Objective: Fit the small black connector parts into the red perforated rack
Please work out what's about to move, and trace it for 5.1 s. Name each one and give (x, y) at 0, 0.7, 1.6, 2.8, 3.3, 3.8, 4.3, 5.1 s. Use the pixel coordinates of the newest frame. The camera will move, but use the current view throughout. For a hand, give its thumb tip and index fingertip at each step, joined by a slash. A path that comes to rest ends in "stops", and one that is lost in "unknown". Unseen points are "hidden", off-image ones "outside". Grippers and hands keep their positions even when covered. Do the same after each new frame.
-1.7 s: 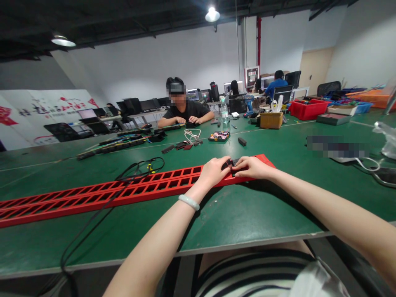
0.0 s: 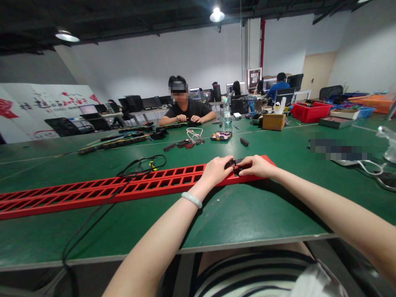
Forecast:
left hand: (234, 166)/(234, 159) (234, 167)/(235, 159) (232, 165)/(230, 157) (230, 165)/(229, 155) (235, 166)/(234, 163) (236, 169)/(234, 166) stops
right hand: (241, 176)/(236, 169) (239, 175)/(236, 171) (235, 163)/(238, 167) (235, 163)/(237, 166) (236, 167)/(225, 163) (239, 172)/(237, 159) (241, 177)/(240, 166) (242, 177)/(244, 170)

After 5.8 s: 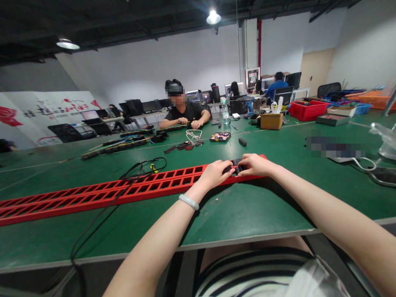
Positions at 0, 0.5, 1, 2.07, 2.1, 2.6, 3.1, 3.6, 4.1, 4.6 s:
right hand: (240, 177)/(243, 172) (240, 176)/(241, 169) (239, 177)/(241, 170) (239, 178)/(239, 169) (239, 178)/(239, 169) (238, 178)/(239, 170) (238, 178)/(239, 169) (238, 165)/(240, 166) (240, 166)/(240, 169) (241, 168)/(241, 169)

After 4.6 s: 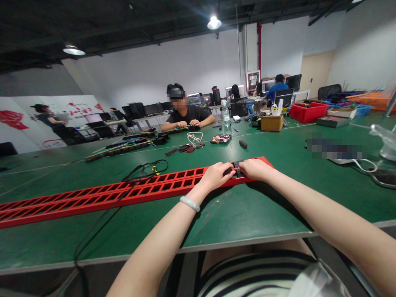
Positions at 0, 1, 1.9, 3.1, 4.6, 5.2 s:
right hand: (242, 170)/(242, 171) (240, 170)/(244, 173) (232, 173)/(223, 169) (232, 173)/(227, 169) (253, 171)/(249, 164) (250, 175)/(247, 168)

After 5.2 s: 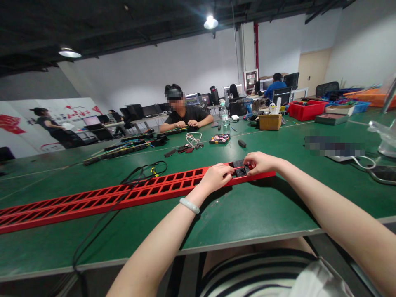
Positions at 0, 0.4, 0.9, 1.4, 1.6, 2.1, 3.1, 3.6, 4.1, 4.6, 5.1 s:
left hand: (230, 175)/(234, 174) (230, 174)/(234, 174) (230, 174)/(235, 174) (230, 174)/(235, 174) (230, 175)/(235, 174) (230, 174)/(235, 174) (230, 174)/(235, 174) (231, 174)/(234, 174) (231, 173)/(235, 173) (232, 171)/(234, 170) (230, 167)/(228, 168)
right hand: (250, 175)/(246, 168) (250, 175)/(246, 169) (249, 175)/(244, 169) (249, 175)/(244, 169) (248, 175)/(244, 169) (248, 174)/(244, 169) (249, 175)/(245, 170) (249, 175)/(245, 171) (249, 175)/(246, 172) (245, 169)/(240, 166) (231, 176)/(216, 170)

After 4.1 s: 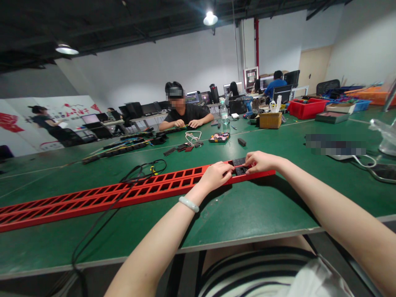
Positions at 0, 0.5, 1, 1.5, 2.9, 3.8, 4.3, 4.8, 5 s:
left hand: (231, 172)/(234, 172) (232, 170)/(234, 169) (229, 165)/(227, 167) (231, 167)/(229, 168) (235, 172)/(232, 175) stops
right hand: (249, 174)/(246, 171) (245, 168)/(240, 165) (230, 175)/(216, 169) (228, 176)/(218, 168) (253, 173)/(250, 165) (252, 173)/(247, 167) stops

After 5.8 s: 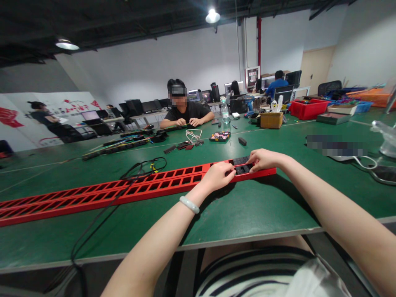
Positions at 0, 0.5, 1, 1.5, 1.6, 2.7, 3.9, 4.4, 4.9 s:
small black connector part: hidden hidden hidden hidden hidden hidden (253, 150) (255, 162) (254, 163)
left hand: (235, 172)/(234, 175) (235, 173)/(234, 175) (235, 173)/(234, 175) (236, 173)/(235, 176) (236, 172)/(236, 173) (217, 156)/(229, 156) (233, 172)/(235, 173) (234, 174)/(235, 176) (234, 175)/(235, 176)
right hand: (252, 173)/(247, 167) (252, 173)/(247, 167) (251, 171)/(248, 168) (251, 172)/(251, 170) (247, 169)/(247, 168) (232, 178)/(222, 170) (252, 158)/(252, 148) (256, 170)/(252, 159) (255, 171)/(251, 160)

